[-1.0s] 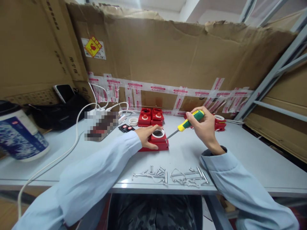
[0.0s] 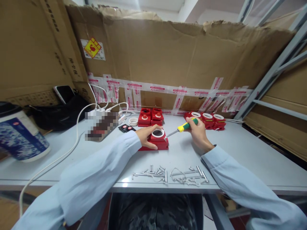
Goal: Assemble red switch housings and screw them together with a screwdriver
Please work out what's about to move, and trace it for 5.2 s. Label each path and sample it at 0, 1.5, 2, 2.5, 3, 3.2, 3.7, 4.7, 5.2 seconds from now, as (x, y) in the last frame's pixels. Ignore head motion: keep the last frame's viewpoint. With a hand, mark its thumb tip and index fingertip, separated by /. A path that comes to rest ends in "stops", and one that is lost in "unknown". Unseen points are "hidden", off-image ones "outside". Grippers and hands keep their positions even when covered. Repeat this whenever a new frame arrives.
green and yellow screwdriver: (183, 128) (186, 126) (183, 127) (171, 123) stops
right hand: (187, 117)/(189, 120) (189, 116)/(193, 115) (182, 116)/(186, 116) (166, 113)/(170, 112) (165, 118)/(168, 110) (163, 122)/(164, 110) (167, 118)/(172, 112) (172, 125)/(169, 114) (168, 123)/(165, 109)

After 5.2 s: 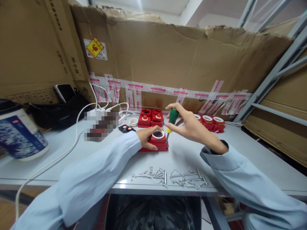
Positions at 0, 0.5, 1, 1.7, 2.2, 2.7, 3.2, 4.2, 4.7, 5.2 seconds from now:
green and yellow screwdriver: (171, 125) (172, 125) (172, 125) (172, 126) (172, 126) (171, 125) (173, 124) (170, 124) (168, 117) (169, 132)
red switch housing with white rings: (154, 142) (155, 142) (155, 143) (154, 142) (155, 143) (154, 143) (154, 142) (154, 142) (154, 139) (161, 143)
left hand: (157, 149)/(162, 131) (157, 149)/(162, 131) (157, 149)/(162, 131) (157, 149)/(162, 131) (157, 150)/(162, 131) (157, 150)/(162, 131) (157, 150)/(162, 131) (157, 150)/(162, 130) (153, 151)/(157, 123) (154, 153)/(159, 128)
right hand: (169, 124)/(166, 110) (167, 117)/(173, 112) (171, 117)/(171, 112) (168, 119)/(170, 116) (177, 124)/(168, 116) (168, 118)/(168, 112) (168, 114)/(176, 116) (165, 118)/(172, 115) (165, 112)/(167, 107) (168, 123)/(170, 115)

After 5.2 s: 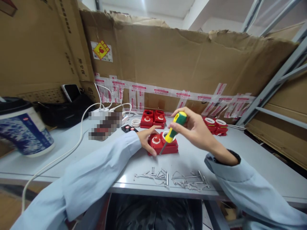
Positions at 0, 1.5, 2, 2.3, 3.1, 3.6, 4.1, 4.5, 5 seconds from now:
green and yellow screwdriver: (172, 134) (167, 137) (166, 118) (164, 118) (161, 120) (155, 119) stops
small silver screw: hidden (154, 163) (152, 134) (151, 134) (151, 136) hidden hidden hidden hidden
left hand: (156, 154)/(161, 129) (156, 153)/(160, 138) (155, 152)/(158, 129) (156, 153)/(159, 137) (156, 153)/(160, 137) (156, 152)/(159, 137) (156, 152)/(160, 133) stops
right hand: (171, 124)/(173, 117) (166, 128)/(169, 121) (167, 108)/(171, 104) (164, 110)/(168, 106) (161, 112)/(165, 109) (157, 115)/(151, 105) (149, 111)/(148, 107) (152, 112)/(150, 107) (153, 113)/(155, 110)

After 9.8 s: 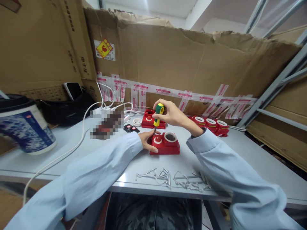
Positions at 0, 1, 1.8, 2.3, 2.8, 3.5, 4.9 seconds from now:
green and yellow screwdriver: (157, 120) (163, 146) (167, 144) (168, 125) (167, 126) (164, 128) (158, 127)
small silver screw: hidden (155, 169) (158, 167) (155, 143) stops
right hand: (153, 115)/(154, 109) (160, 141)/(162, 136) (163, 138)/(167, 131) (164, 119)/(171, 114) (163, 120)/(169, 115) (160, 121)/(166, 117) (159, 124)/(153, 114)

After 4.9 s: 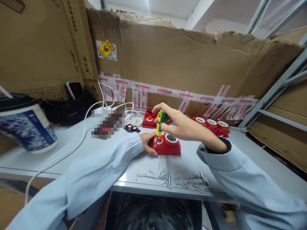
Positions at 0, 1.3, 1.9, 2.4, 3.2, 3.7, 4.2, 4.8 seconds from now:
left hand: (156, 155)/(161, 140) (162, 133)/(158, 126) (162, 134)/(156, 121) (162, 133)/(157, 120) (163, 136)/(156, 122) (162, 137)/(157, 127) (162, 143)/(162, 128) (157, 152)/(163, 132)
right hand: (160, 124)/(154, 114) (156, 120)/(159, 114) (155, 122)/(157, 114) (158, 122)/(158, 114) (155, 122)/(160, 115) (156, 124)/(161, 119) (161, 124)/(155, 116) (160, 123)/(152, 115)

